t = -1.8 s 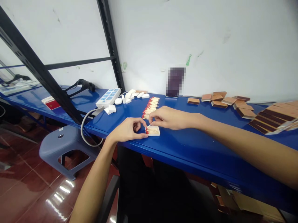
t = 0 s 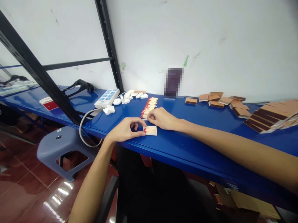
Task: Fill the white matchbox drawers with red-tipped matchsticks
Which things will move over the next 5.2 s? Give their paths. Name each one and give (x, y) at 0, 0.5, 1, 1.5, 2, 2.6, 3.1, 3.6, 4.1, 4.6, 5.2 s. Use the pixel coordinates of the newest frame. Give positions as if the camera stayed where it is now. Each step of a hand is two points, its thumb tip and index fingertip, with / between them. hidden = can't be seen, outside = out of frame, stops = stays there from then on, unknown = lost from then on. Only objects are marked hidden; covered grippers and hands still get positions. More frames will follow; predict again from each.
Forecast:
left hand: (147, 135)/(146, 129) (146, 135)/(137, 127) (146, 136)/(136, 128) (146, 135)/(137, 128) (146, 135)/(139, 129) (146, 136)/(139, 129) (146, 135)/(140, 129) (146, 135)/(137, 129) (146, 135)/(145, 129) (145, 135)/(143, 130) (145, 133)/(146, 131)
right hand: (150, 120)/(149, 122) (154, 123)/(153, 122) (154, 120)/(156, 123) (152, 117)/(152, 120) (150, 118)/(150, 121) (150, 119)/(151, 121) (150, 120)/(150, 122) (154, 121)/(158, 124) (150, 118)/(151, 120) stops

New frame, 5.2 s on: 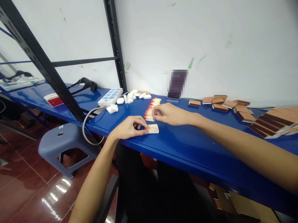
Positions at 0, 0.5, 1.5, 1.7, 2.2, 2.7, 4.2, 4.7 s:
left hand: (149, 134)/(149, 131) (149, 134)/(146, 126) (149, 134)/(145, 128) (149, 134)/(145, 130) (149, 134)/(146, 128) (150, 134)/(148, 130) (150, 133)/(149, 131) (148, 134)/(139, 129)

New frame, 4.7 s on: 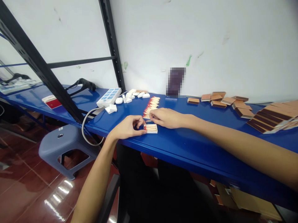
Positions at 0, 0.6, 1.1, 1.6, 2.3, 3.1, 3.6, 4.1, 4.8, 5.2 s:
left hand: (147, 133)/(138, 128) (148, 132)/(135, 126) (147, 132)/(135, 126) (147, 132)/(135, 125) (148, 131)/(139, 126) (148, 131)/(149, 126) (148, 131)/(147, 123) (148, 131)/(147, 126) stops
right hand: (151, 119)/(154, 122) (155, 120)/(160, 122) (151, 117)/(150, 119) (151, 118)/(151, 121) (156, 125)/(157, 127) (153, 117)/(153, 119) (154, 118)/(156, 121) (154, 127)/(157, 128) (153, 125)/(154, 126) (154, 118)/(152, 118)

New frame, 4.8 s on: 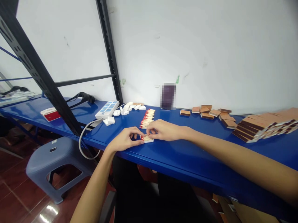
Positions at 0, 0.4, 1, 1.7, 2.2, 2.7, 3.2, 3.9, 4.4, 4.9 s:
white matchbox drawer: (147, 139) (147, 138) (147, 137) (171, 139) (172, 145) hidden hidden hidden hidden hidden
brown matchbox sleeve: (185, 113) (185, 113) (186, 109) (184, 141) (182, 147) (181, 145) (234, 133) (237, 134) (230, 132) (229, 134)
left hand: (145, 143)/(146, 138) (145, 142)/(145, 138) (147, 139)/(147, 131) (171, 144)/(173, 136) (176, 151)/(176, 137) (173, 149)/(178, 137) (172, 145)/(180, 142) (152, 117)/(148, 109) (149, 114)/(145, 108) (149, 116)/(145, 109)
right hand: (150, 137)/(151, 138) (150, 130)/(149, 130) (178, 111)/(177, 110) (181, 145)/(175, 135) (181, 151)/(175, 143) (186, 151)/(178, 146) (233, 135)/(235, 136) (192, 127)/(188, 125) (227, 135)/(212, 122) (237, 135)/(218, 131)

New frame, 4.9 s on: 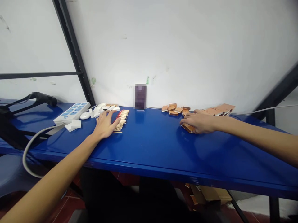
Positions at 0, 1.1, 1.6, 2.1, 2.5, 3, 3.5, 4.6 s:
pile of red-tipped matchsticks: (122, 120) (122, 120) (122, 120) (121, 120) (122, 123) (127, 124) (136, 124) (132, 122)
left hand: (120, 118)/(117, 111) (131, 120)/(132, 115) (114, 110)/(116, 108) (120, 109)/(123, 111) (123, 111)/(126, 113) (130, 112)/(130, 118) (139, 112)/(138, 117) (124, 121)/(124, 122)
right hand: (193, 128)/(182, 127) (184, 130)/(180, 130) (165, 130)/(157, 123) (122, 106)/(120, 109) (121, 111)/(118, 113) (125, 111)/(121, 113) (132, 111)/(129, 114) unknown

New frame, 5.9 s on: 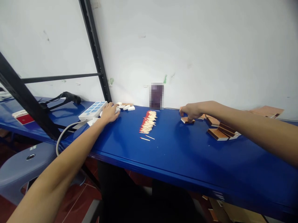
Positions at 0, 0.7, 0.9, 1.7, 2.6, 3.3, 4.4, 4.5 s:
bunch of empty white matchbox drawers: (118, 109) (124, 109) (121, 111) (118, 121) stops
white matchbox drawer: hidden hidden hidden hidden (141, 115) (151, 146) stops
pair of red-tipped matchsticks: (148, 138) (148, 138) (148, 138) (148, 138) (144, 138) (161, 139) stops
left hand: (120, 110)/(119, 106) (130, 113)/(127, 111) (125, 117)/(124, 111) (116, 128)/(117, 121) (140, 117)/(141, 113) (160, 153)/(152, 146) (148, 151)/(149, 143) (150, 151)/(148, 144)
right hand: (188, 121)/(180, 117) (134, 109)/(130, 106) (124, 106)/(120, 105) (118, 111)/(116, 114) (144, 138)/(150, 138) (163, 139)/(158, 141) (164, 137)/(165, 140) (164, 138)/(164, 139)

